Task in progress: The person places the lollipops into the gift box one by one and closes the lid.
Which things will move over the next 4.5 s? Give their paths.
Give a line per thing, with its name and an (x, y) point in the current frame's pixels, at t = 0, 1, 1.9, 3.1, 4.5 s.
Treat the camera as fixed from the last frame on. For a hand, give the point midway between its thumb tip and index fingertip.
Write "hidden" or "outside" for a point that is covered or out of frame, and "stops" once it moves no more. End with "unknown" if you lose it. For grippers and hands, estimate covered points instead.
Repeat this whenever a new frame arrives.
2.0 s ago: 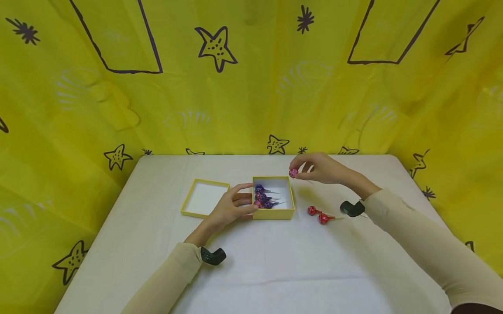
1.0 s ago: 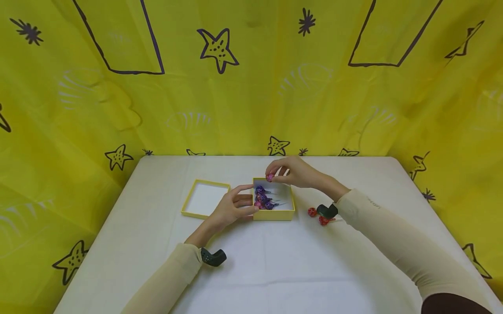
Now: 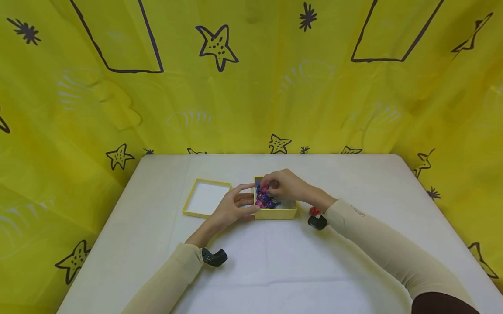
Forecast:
right hand: (267, 192) (265, 191) (269, 189) (324, 197) (352, 212)

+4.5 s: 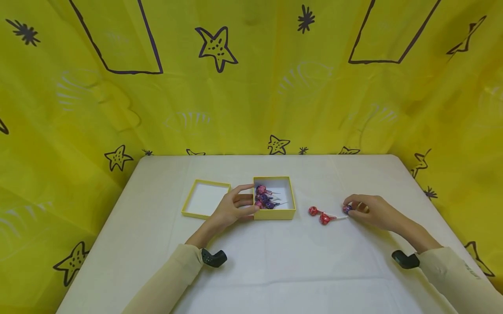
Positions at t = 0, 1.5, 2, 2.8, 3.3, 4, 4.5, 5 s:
purple lollipop: (347, 208) (347, 207) (350, 204) (336, 189) (317, 178) (290, 174) (274, 180) (267, 191)
right hand: (350, 212) (351, 211) (354, 209) (340, 194) (321, 182) (293, 177) (277, 184) (270, 195)

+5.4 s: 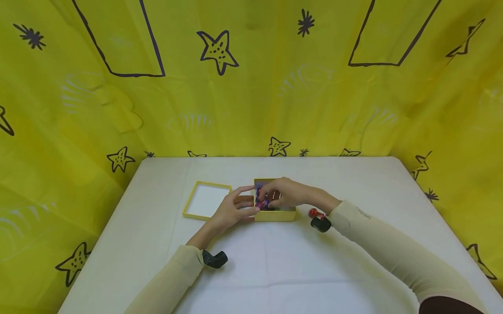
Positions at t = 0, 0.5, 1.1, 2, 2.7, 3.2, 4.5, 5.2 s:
right hand: (268, 206) (266, 210) (267, 209) (273, 193) (297, 190) (308, 196) (317, 215) (316, 215)

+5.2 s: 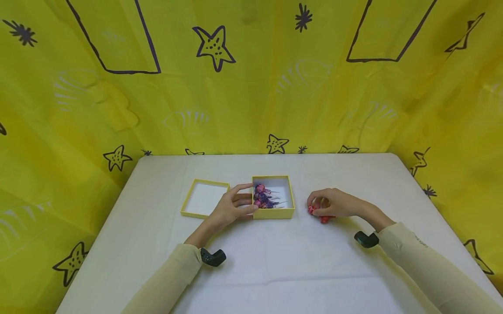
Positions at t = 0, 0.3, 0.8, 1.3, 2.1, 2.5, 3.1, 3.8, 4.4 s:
red lollipop: (311, 209) (311, 210) (312, 205) (309, 193) (293, 175) (282, 172) (270, 179) (266, 190) (267, 195)
right hand: (315, 212) (314, 212) (315, 207) (313, 196) (298, 177) (287, 175) (274, 181) (270, 193) (272, 197)

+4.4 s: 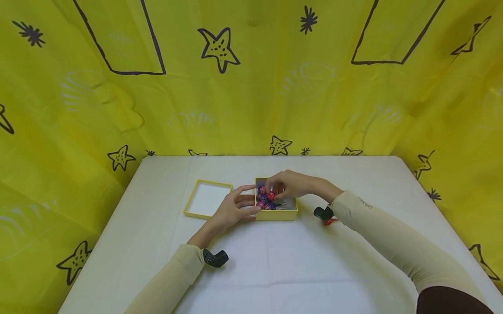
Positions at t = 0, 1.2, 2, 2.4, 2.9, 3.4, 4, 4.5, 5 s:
right hand: (275, 199) (275, 200) (291, 193) (310, 197) (323, 212) (329, 222) stops

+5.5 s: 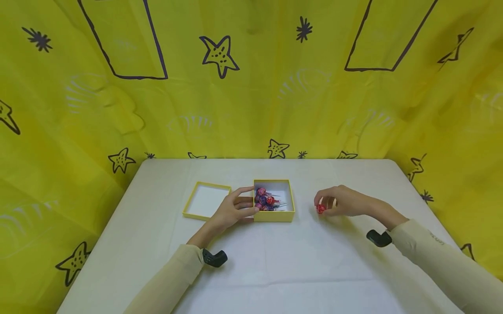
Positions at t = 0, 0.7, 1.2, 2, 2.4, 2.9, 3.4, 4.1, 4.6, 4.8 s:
red lollipop: (320, 208) (300, 180) (287, 174) (271, 183) (269, 189) (267, 191) stops
right hand: (324, 212) (304, 184) (290, 177) (273, 186) (271, 192) stops

